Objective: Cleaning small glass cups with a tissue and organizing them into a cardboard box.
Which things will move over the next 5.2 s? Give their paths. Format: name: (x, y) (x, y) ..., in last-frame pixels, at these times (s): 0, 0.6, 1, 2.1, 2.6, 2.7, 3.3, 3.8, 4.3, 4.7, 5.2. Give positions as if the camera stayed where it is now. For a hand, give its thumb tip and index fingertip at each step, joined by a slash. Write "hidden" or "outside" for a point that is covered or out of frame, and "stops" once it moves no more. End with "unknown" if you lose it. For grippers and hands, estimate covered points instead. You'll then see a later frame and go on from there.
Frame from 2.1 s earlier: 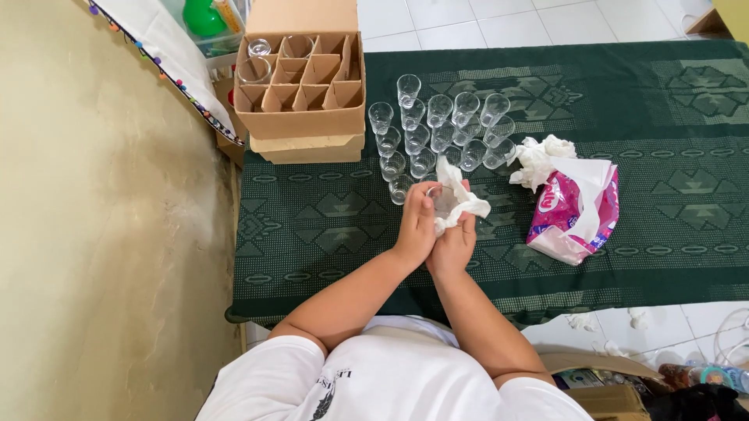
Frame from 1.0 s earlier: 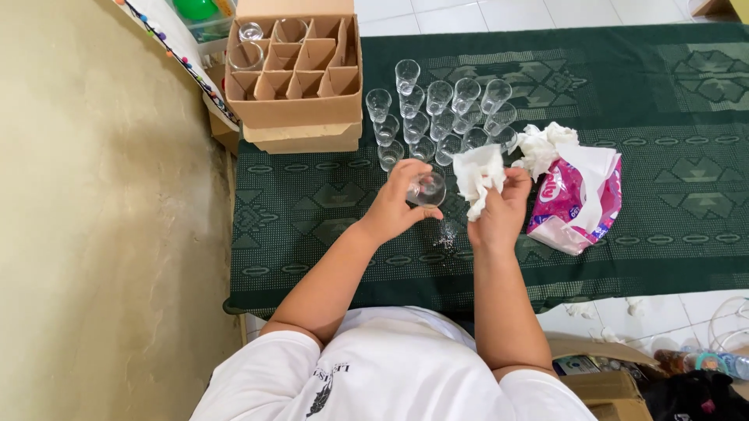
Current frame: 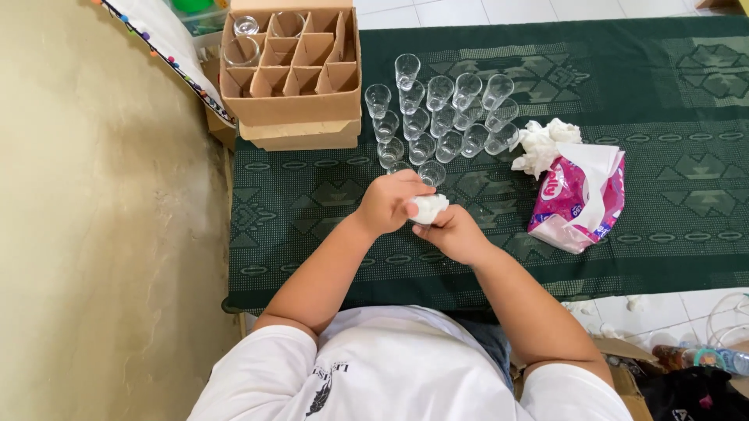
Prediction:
small clear glass cup: (419, 208) (422, 192) (424, 193) (429, 194) (425, 185) (423, 197) (426, 189) (427, 193) (415, 207) (434, 225) (425, 230)
white wiping tissue: (429, 208) (435, 192) (438, 177) (441, 192) (439, 183) (437, 195) (440, 189) (447, 184) (478, 181) (435, 193) hidden
left hand: (413, 215)/(436, 190) (426, 151)/(428, 178) (432, 182)/(439, 161) (415, 164)/(424, 188) (423, 185)/(425, 167) (415, 176)/(422, 183) (419, 184)/(426, 169) (422, 192)/(434, 173) (429, 252)/(430, 190) (455, 255)/(450, 208) (440, 253)/(438, 217)
right hand: (422, 232)/(415, 223) (417, 211)/(427, 200) (432, 187)/(427, 189) (424, 206)/(435, 206) (426, 198)/(424, 215) (417, 221)/(431, 214) (426, 215)/(423, 222) (432, 208)/(435, 208) (476, 187)/(501, 197) (449, 199)/(439, 203) (433, 199)/(422, 200)

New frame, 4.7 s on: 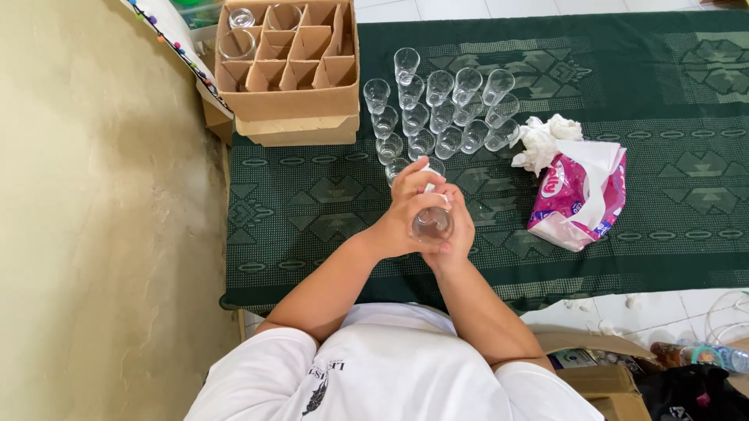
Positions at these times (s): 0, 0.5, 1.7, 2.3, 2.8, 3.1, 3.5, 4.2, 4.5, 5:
small clear glass cup: (432, 223) (423, 228) (409, 209) (416, 219) (421, 218) (431, 200) (476, 161) (466, 169) (465, 170) (434, 177)
white wiping tissue: (433, 191) hidden (448, 203) (460, 217) (427, 218) (470, 213) (500, 176) (477, 178) (478, 180) (476, 153)
left hand: (453, 254)/(449, 207) (439, 252)/(437, 215) (433, 242)/(409, 187) (434, 232)/(418, 200) (428, 221)/(431, 188) (446, 221)/(438, 177) (466, 183)/(481, 132) (451, 176)/(465, 145) (447, 176)/(463, 153) (438, 158)/(456, 134)
right hand: (447, 197)/(437, 201) (431, 196)/(421, 198) (453, 202)/(451, 180) (454, 228)/(490, 226) (408, 226)/(423, 208) (431, 217)/(461, 199) (463, 178)/(489, 148) (451, 181)/(473, 160) (452, 186)/(482, 157) (451, 154)/(468, 125)

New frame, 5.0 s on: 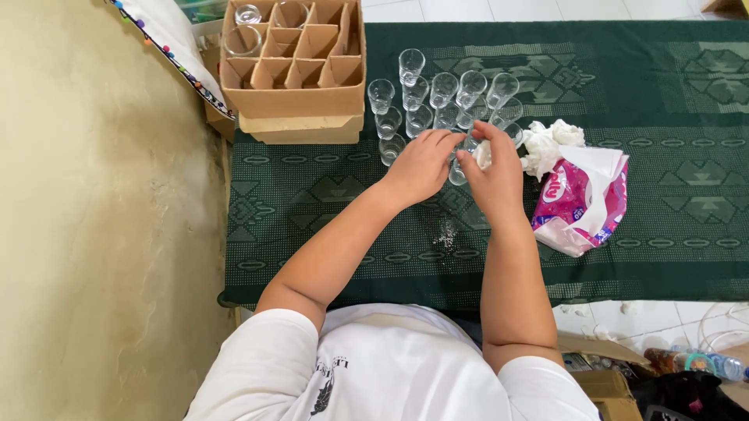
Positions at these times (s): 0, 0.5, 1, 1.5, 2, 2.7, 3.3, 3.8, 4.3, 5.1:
small clear glass cup: (242, 41) (242, 41) (242, 41) (242, 41) (252, 49) (264, 60) (250, 25) (345, 61) (431, 144) (438, 189)
white wiping tissue: (482, 154) (413, 115) (336, 82) hidden hidden hidden (286, 34) (383, 73) (464, 162) (463, 202)
left hand: (444, 159)/(462, 134) (390, 119)/(396, 95) (310, 86)/(311, 62) (253, 65)/(250, 49) (263, 63)/(264, 65) (268, 71)/(263, 65) (262, 39)/(255, 21) (360, 73)/(326, 20) (444, 164)/(439, 126) (469, 210)/(445, 175)
right hand: (457, 154)/(475, 126) (392, 113)/(393, 85) (320, 79)/(309, 59) (278, 59)/(270, 49) (270, 61)/(271, 64) (278, 65)/(273, 61) (271, 40)/(264, 21) (367, 73)/(364, 58) (448, 155)/(454, 147) (466, 205)/(478, 180)

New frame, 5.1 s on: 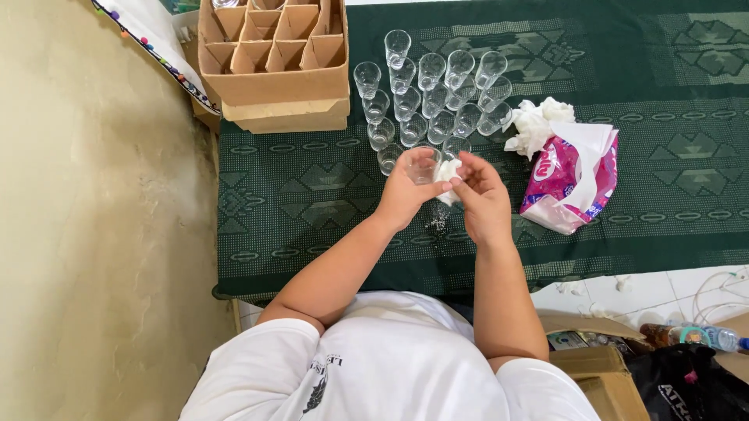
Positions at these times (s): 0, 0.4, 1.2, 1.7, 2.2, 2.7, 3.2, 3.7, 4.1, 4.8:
small clear glass cup: (423, 166) (418, 173) (398, 169) (393, 164) (413, 174) (417, 177) (428, 178) (429, 176) (431, 173) (431, 181)
white wiping tissue: (448, 179) (442, 195) (432, 190) (423, 202) (444, 162) (417, 171) (443, 179) (442, 178) (445, 169) (439, 192)
left hand: (454, 186)/(430, 153) (438, 196)/(428, 161) (416, 191)/(413, 157) (421, 188)/(408, 151) (440, 198)/(427, 167) (425, 174)/(428, 161) (415, 173)/(426, 168) (437, 185)/(435, 175) (433, 171)/(422, 148) (443, 199)/(422, 168)
right hand: (451, 181)/(462, 156) (441, 193)/(442, 180) (494, 168)/(499, 155) (426, 216)/(433, 186) (463, 167)/(463, 176) (444, 186)/(424, 204) (432, 186)/(453, 158) (470, 188)/(452, 149) (441, 184)/(456, 152) (463, 187)/(446, 162)

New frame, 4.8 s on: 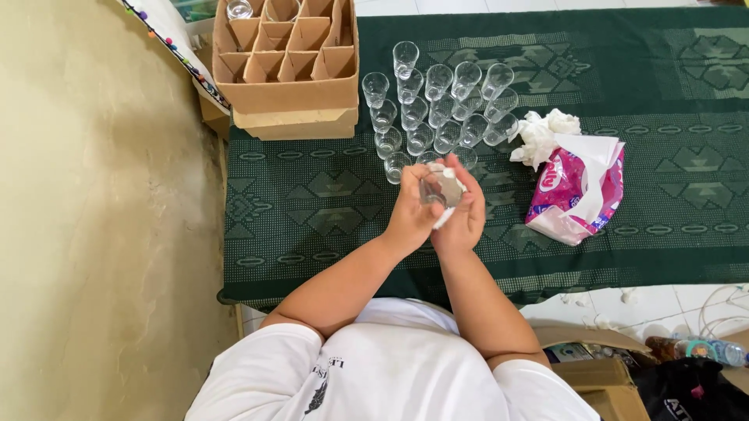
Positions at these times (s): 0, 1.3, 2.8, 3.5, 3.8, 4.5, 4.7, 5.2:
small clear glass cup: (439, 191) (446, 204) (423, 196) (423, 185) (439, 163) stops
white wiping tissue: (447, 201) (445, 200) (439, 184) (432, 184) (445, 162) (449, 168) (450, 173) (449, 160)
left hand: (450, 208)/(430, 177) (457, 219)/(446, 177) (429, 210)/(438, 176) (436, 176)/(429, 180) (436, 173)/(444, 141) (434, 155)/(434, 130) (438, 158)/(441, 145) (422, 136)/(433, 134)
right hand: (471, 197)/(454, 172) (466, 169)/(463, 189) (425, 214)/(417, 203) (433, 194)/(410, 185) (446, 171)/(431, 162) (439, 177)/(429, 163) (442, 178)/(433, 169) (447, 172)/(438, 162)

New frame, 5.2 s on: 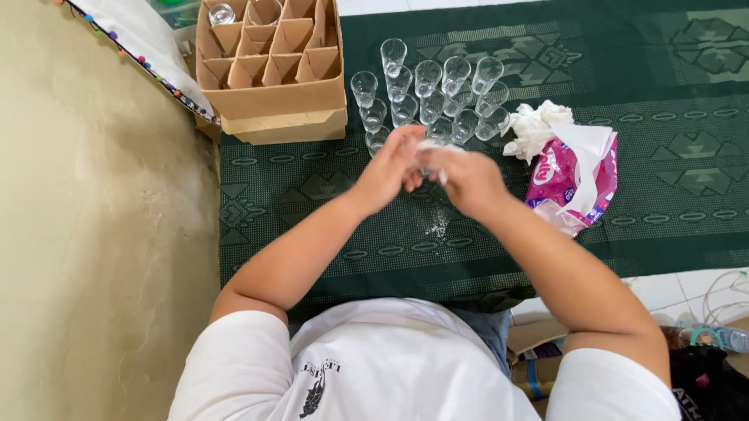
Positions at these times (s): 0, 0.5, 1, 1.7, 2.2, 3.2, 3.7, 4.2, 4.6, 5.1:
small clear glass cup: (431, 157) (427, 175) (428, 171) (432, 159) (433, 163) (419, 169) (424, 180) (430, 161) (486, 146) (486, 156)
white wiping tissue: (440, 158) (429, 176) (438, 174) (440, 153) (450, 168) (457, 180) (437, 172) (459, 199) (506, 169) (497, 166)
left hand: (410, 135)/(423, 132) (411, 142)/(413, 182) (431, 179)/(435, 148) (427, 147)/(435, 140) (428, 175)/(437, 164) (426, 183)/(422, 151) (414, 170)/(435, 162) (434, 177)/(426, 138) (464, 161)/(488, 116) (460, 157)/(477, 140)
right hand: (438, 170)/(429, 160) (428, 186)/(413, 172) (426, 200)/(420, 170) (432, 182)/(422, 164) (444, 191)/(432, 166) (464, 192)/(462, 164) (417, 195)/(415, 180) (468, 173)/(457, 166) (467, 169)/(496, 139) (473, 169)/(496, 150)

